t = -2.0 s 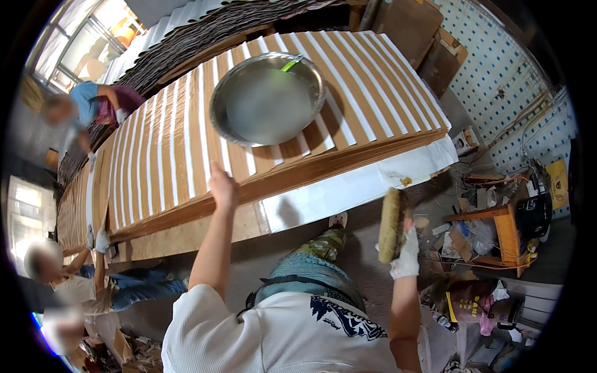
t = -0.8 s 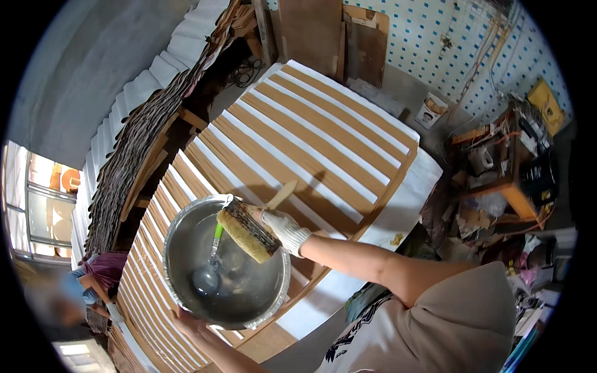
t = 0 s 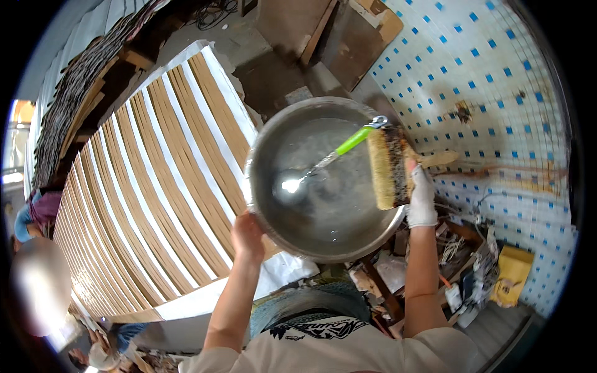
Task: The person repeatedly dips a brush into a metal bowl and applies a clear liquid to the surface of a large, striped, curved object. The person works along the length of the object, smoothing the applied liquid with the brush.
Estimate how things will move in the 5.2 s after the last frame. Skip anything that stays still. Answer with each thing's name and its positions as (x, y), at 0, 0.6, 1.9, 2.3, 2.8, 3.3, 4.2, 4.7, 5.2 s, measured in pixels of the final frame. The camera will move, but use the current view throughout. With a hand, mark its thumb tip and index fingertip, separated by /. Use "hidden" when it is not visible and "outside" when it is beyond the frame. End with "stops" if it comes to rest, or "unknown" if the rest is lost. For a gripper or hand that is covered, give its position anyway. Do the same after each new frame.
round metal bowl with green-handled ladle: (327, 179) (333, 127) (307, 119) stops
wide wooden-handled brush: (396, 167) (369, 102) (338, 135) (349, 151) (317, 104) (104, 253) (99, 288) (93, 276) (63, 206)
left hand: (243, 212)/(253, 210) (307, 169)/(292, 171) (321, 237)/(311, 241) (320, 251)/(309, 260) (253, 314)/(262, 318) (197, 350)/(196, 346) (134, 328)/(125, 321) (131, 319)/(123, 310) (137, 325)/(130, 316)
right hand: (414, 160)/(407, 156) (380, 92)/(375, 94) (338, 122)/(341, 126) (355, 130)/(354, 137) (339, 107)/(323, 112) (103, 245)/(106, 253) (96, 289)/(97, 280) (94, 278)/(93, 272) (64, 208)/(61, 200)

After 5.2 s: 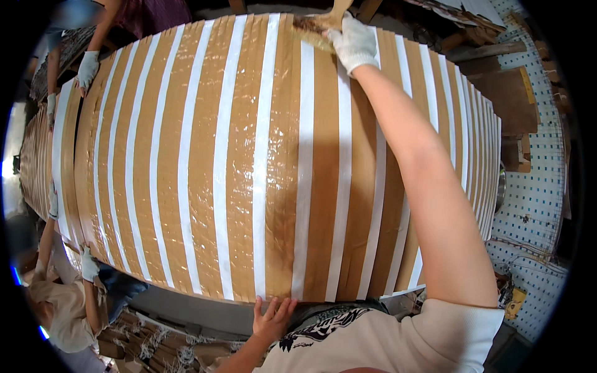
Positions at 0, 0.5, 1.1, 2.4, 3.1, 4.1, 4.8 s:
wide wooden-handled brush: (319, 28) (311, 266) (300, 283) (348, 273) (360, 30) (386, 241) (377, 292)
left hand: (286, 315)/(295, 301) (282, 311)/(295, 292) (288, 310)/(301, 295) (313, 288)/(280, 289) (310, 301)/(270, 299) (313, 284)/(274, 283) (315, 282)/(281, 285)
right hand: (324, 33)/(340, 23) (322, 257)/(314, 251) (314, 281)/(303, 273) (360, 265)/(356, 253) (368, 37)/(377, 27) (396, 246)/(395, 231) (383, 290)/(382, 282)

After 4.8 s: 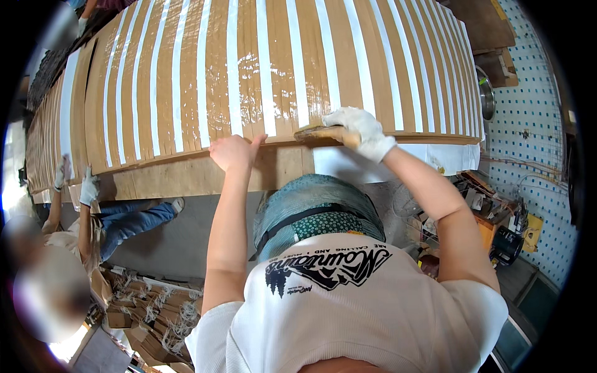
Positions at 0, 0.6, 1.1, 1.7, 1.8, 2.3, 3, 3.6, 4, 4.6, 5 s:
wide wooden-handled brush: (327, 134) outside outside outside outside outside (231, 46) (241, 128) (274, 130) (330, 85) (335, 99)
left hand: (265, 139)/(235, 151) (265, 152)/(227, 160) (266, 172)/(221, 172) (270, 164)/(227, 161) (270, 162)/(228, 164) (272, 165)/(238, 180) (275, 151)/(233, 153) (211, 157)/(194, 148) (211, 150)/(196, 146) (224, 143)/(197, 152) (226, 146)/(204, 158)
right hand: (332, 129)/(329, 121) outside outside outside outside outside (245, 36)/(235, 32) (251, 116)/(244, 107) (288, 118)/(276, 111) (335, 98)/(332, 91) (340, 109)/(345, 105)

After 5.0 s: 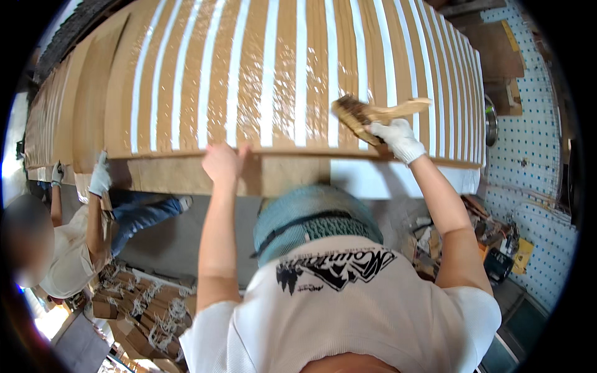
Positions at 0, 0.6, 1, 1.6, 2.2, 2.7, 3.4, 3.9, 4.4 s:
wide wooden-handled brush: (364, 117) outside outside outside (419, 32) (227, 15) (249, 30) (398, 91) (241, 82)
left hand: (250, 148)/(224, 157) (258, 165)/(223, 161) (250, 168)/(214, 163) (254, 162)/(220, 162) (251, 160)/(218, 158) (252, 157)/(218, 155) (254, 152)/(219, 150) (253, 151)/(219, 149) (235, 161)/(217, 146)
right hand: (369, 128)/(372, 124) outside outside outside (410, 21)/(415, 29) (228, 20)/(241, 25) (243, 41)/(257, 49) (392, 84)/(400, 86) (240, 97)/(252, 104)

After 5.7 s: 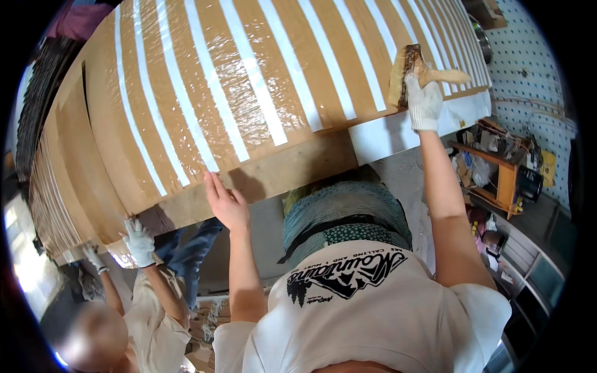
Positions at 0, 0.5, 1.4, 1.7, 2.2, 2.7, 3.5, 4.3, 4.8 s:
wide wooden-handled brush: (411, 76) (389, 62) (462, 200) (466, 193) (497, 143) (493, 63) (478, 64) (487, 41) (466, 34)
left hand: (227, 191)/(212, 172) (227, 189)/(207, 170) (439, 151)/(435, 153) (457, 152)/(451, 149) (481, 85)/(474, 88) (454, 83)/(447, 59) (456, 88)/(450, 60) (460, 80)/(454, 59) (448, 108)/(448, 92)
right hand: (404, 73)/(414, 83) (388, 61)/(388, 67) (467, 202)/(465, 199) (470, 197)/(467, 195) (502, 148)/(500, 146) (496, 62)/(493, 68) (480, 57)/(479, 61) (493, 39)/(490, 41) (478, 30)/(466, 23)

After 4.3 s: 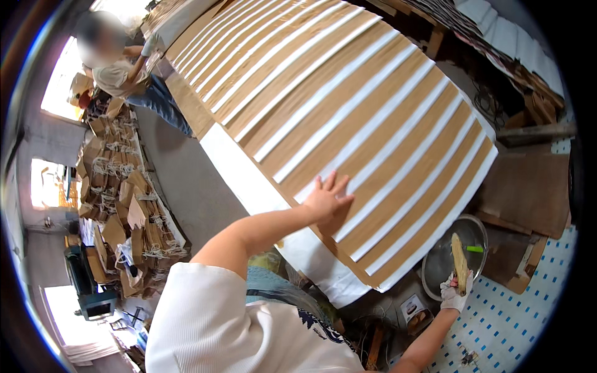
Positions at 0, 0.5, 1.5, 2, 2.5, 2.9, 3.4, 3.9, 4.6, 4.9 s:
wide wooden-handled brush: (459, 264) (347, 142) (330, 11) (268, 45) (252, 63) (239, 67) (269, 71) (252, 98) (365, 18) (351, 25)
left hand: (330, 217)/(352, 196) (228, 151)/(235, 136) (198, 141)/(213, 131) (198, 140)/(215, 128) (203, 133)/(218, 117) (204, 111)/(204, 97) (211, 113)/(214, 105) (220, 121)/(215, 118) (213, 134)/(202, 112) (214, 131)/(203, 111)
right hand: (471, 271)/(464, 269) (360, 138)/(367, 134) (330, 14)/(342, 14) (279, 47)/(274, 38) (252, 69)/(260, 64) (238, 70)/(249, 68) (270, 82)/(277, 79) (255, 109)/(268, 101) (368, 24)/(381, 21) (353, 21)/(362, 24)

